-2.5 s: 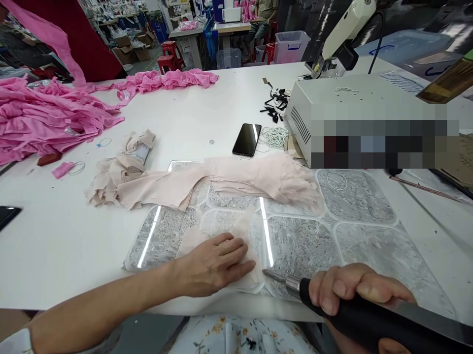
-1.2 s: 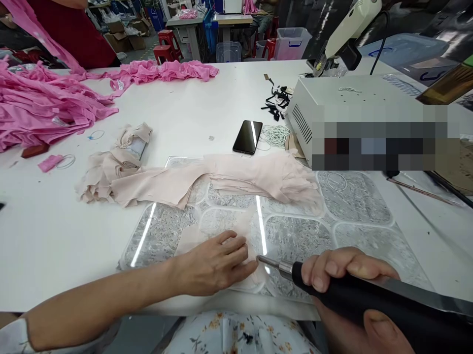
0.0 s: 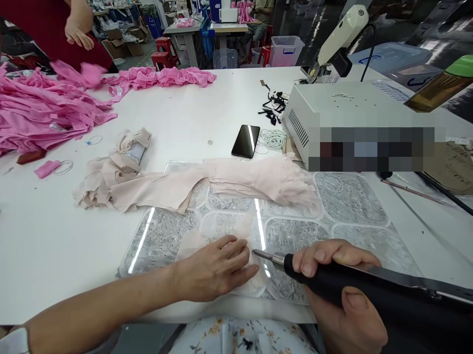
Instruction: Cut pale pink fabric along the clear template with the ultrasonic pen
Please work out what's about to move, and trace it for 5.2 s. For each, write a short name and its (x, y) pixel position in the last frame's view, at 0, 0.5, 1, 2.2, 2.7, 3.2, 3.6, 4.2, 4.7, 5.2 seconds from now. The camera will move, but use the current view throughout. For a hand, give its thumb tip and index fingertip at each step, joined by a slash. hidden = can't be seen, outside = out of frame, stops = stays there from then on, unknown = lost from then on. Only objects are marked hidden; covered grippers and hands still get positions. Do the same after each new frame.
black ultrasonic cutting pen: (372, 291) (364, 284) (373, 288) (403, 284) stops
left hand: (243, 271)/(256, 267) (242, 272)/(255, 267) (241, 270)/(251, 269) (242, 271)/(247, 269) (251, 259)/(258, 244) (252, 262)/(263, 234) (252, 263)/(260, 247) (252, 263)/(258, 246) (251, 263)/(249, 248) (250, 264)/(255, 245)
right hand: (355, 287)/(344, 270) (342, 279)/(335, 262) (350, 281)/(342, 264) (355, 255)/(361, 242) (359, 255)/(363, 239) (360, 253)/(365, 240) (361, 254)/(365, 238) (361, 253)/(364, 239) (359, 252)/(362, 237) (362, 255)/(366, 239)

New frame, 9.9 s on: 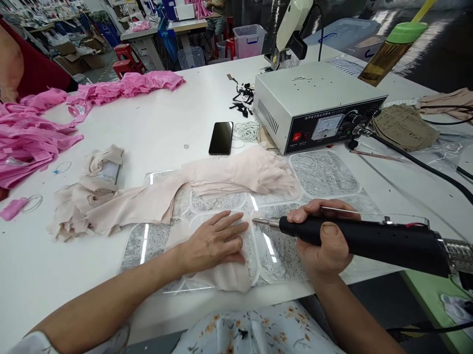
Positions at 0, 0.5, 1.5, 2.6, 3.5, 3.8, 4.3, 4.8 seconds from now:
black ultrasonic cutting pen: (359, 240) (359, 240) (359, 235) (335, 254) (333, 248) (336, 245) (337, 242) (345, 238)
right hand: (322, 222)/(328, 207) (322, 222)/(325, 208) (323, 218)/(327, 204) (313, 251)/(304, 238) (303, 243)/(302, 230) (310, 240)/(307, 226) (306, 235)/(306, 226) (312, 227)/(312, 218)

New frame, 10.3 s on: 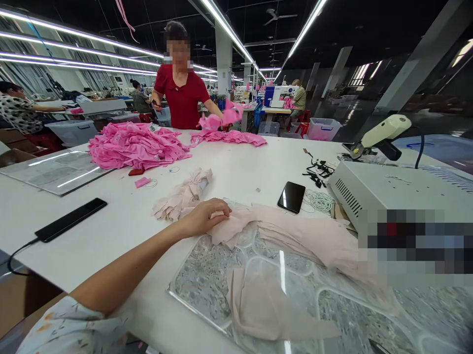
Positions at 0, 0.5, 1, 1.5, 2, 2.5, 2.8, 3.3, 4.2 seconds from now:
small pale pink fabric piece: (266, 310) (260, 298) (277, 301) (279, 296) (281, 294) (282, 294) (281, 293) (278, 292) (275, 291)
left hand: (228, 216)/(228, 219) (285, 277)/(279, 282) (328, 302)/(331, 309) (338, 345)/(346, 349) outside outside outside outside outside

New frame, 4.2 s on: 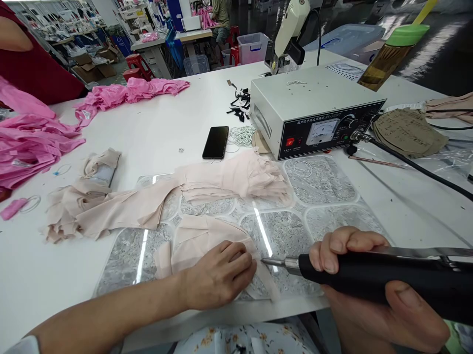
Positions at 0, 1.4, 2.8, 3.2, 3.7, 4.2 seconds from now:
black ultrasonic cutting pen: (381, 276) (371, 280) (397, 279) (422, 293) hidden hidden
left hand: (252, 269)/(257, 267) (252, 271)/(258, 266) (251, 271)/(259, 266) (268, 273)/(257, 273) stops
right hand: (404, 284)/(356, 251) (398, 285)/(354, 252) (382, 273)/(351, 247) (384, 275)/(356, 249) (396, 280)/(365, 254) (393, 278)/(367, 255)

